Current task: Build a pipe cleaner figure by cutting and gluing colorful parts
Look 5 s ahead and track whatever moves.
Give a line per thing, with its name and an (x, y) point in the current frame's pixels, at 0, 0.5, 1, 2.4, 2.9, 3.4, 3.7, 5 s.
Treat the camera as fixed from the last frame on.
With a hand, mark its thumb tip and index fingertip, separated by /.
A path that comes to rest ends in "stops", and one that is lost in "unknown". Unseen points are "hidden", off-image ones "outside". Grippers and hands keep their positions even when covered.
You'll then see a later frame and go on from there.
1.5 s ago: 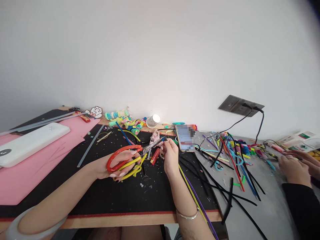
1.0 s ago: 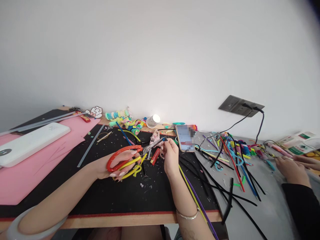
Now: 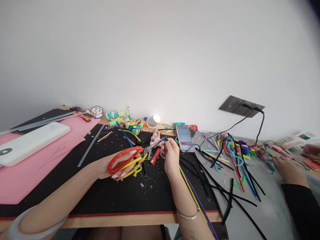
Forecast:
red and yellow scissors: (135, 155) (132, 153) (132, 151) (135, 157) (135, 157) (135, 157) (134, 155) (129, 150)
red lighter: (156, 156) (156, 156) (156, 156) (156, 156) (156, 156) (156, 156) (156, 156) (169, 140)
small blue pipe cleaner piece: (166, 139) (165, 139) (162, 140) (164, 140) (164, 140) (164, 140) (162, 139) (155, 132)
left hand: (135, 150)/(141, 162) (129, 147)/(139, 159) (138, 155)/(136, 158) (139, 156)/(135, 167) (138, 155)/(136, 165) (138, 155)/(135, 166) (139, 151)/(138, 163) (133, 146)/(130, 159)

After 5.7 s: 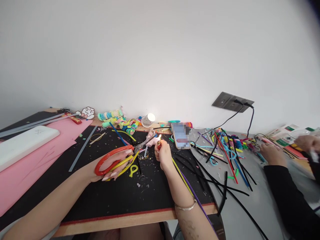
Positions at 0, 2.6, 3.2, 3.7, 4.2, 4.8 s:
red and yellow scissors: (126, 154) (127, 157) (127, 154) (128, 152) (126, 146) (125, 147)
red lighter: (159, 145) (158, 146) (160, 145) (167, 143) (164, 144) (159, 145)
left hand: (129, 150)/(133, 160) (132, 154)/(131, 170) unknown
right hand: (161, 138)/(159, 150) (159, 141)/(158, 151) (162, 139)/(161, 149) (171, 136)/(167, 148) (168, 137)/(164, 149) (163, 139)/(159, 150)

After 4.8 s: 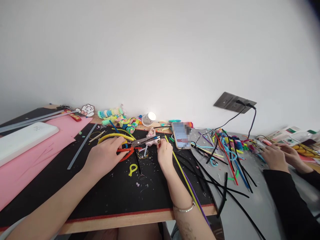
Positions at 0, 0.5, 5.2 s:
left hand: (124, 149)/(124, 145) (124, 149)/(123, 145) (121, 143)/(123, 136)

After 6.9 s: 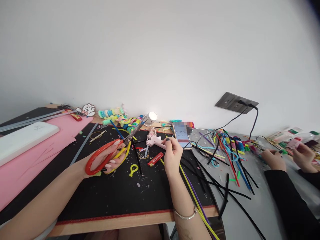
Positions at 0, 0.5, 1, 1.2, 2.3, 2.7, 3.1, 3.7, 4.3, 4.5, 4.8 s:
red and yellow scissors: (118, 148) (116, 149) (118, 141) (115, 138) (106, 143) (106, 144) stops
left hand: (120, 141)/(115, 161) (118, 140)/(117, 159) (125, 144)/(117, 145) (120, 142)/(115, 140) (104, 148)/(108, 140) (103, 148)/(106, 140) (111, 135)/(111, 134) (139, 142)/(144, 143) (140, 141)/(141, 142) (142, 140)/(142, 140) (144, 136)/(145, 135)
right hand: (168, 140)/(163, 145) (172, 140)/(168, 140) (172, 140)/(167, 140) (171, 140)/(166, 140) (169, 140)/(164, 140) (164, 141)/(161, 141) (165, 141)/(162, 141) (165, 141)/(161, 141) (164, 141)/(161, 142) (161, 142)/(156, 140) (152, 147)/(149, 131)

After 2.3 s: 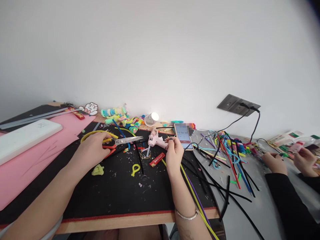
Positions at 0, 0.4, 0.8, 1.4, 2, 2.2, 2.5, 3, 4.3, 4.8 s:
left hand: (106, 147)/(110, 139) (105, 147)/(108, 139) (114, 134)/(114, 134) (141, 142)/(146, 143) (142, 141)/(143, 142) (144, 140)/(144, 140) (147, 137)/(147, 136) (144, 132)/(144, 131) (146, 134)/(147, 134) (147, 135)/(147, 134)
right hand: (172, 140)/(166, 141) (166, 141)/(163, 142) (167, 142)/(164, 142) (167, 141)/(163, 142) (166, 141)/(163, 142) (163, 142)/(158, 141) (155, 147)/(152, 131) (145, 152)/(146, 131) (148, 149)/(149, 130) (148, 149)/(149, 130)

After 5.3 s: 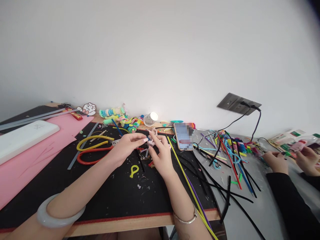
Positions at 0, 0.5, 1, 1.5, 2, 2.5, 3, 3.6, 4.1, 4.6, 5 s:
small blue pipe cleaner piece: (149, 139) (149, 144) (154, 143) (153, 143) (150, 145) (150, 145) (150, 146) (150, 146) (150, 146) (150, 145) (153, 143)
left hand: (148, 139)/(149, 138) (149, 144)/(151, 146) (149, 142)/(151, 141) (150, 142)/(152, 144) (151, 142)/(153, 146) (151, 142)/(153, 145) (151, 143)/(153, 146) (151, 143)/(153, 146) (151, 144)/(153, 145) (150, 142)/(150, 147) (149, 140)/(150, 145)
right hand: (151, 146)/(150, 132) (151, 147)/(146, 140) (154, 145)/(152, 140) (154, 145)/(152, 140) (152, 146)/(150, 142) (152, 146)/(150, 144) (151, 146)/(150, 144) (151, 145)/(150, 146) (151, 146)/(149, 139) (152, 146)/(150, 142) (155, 144)/(152, 143)

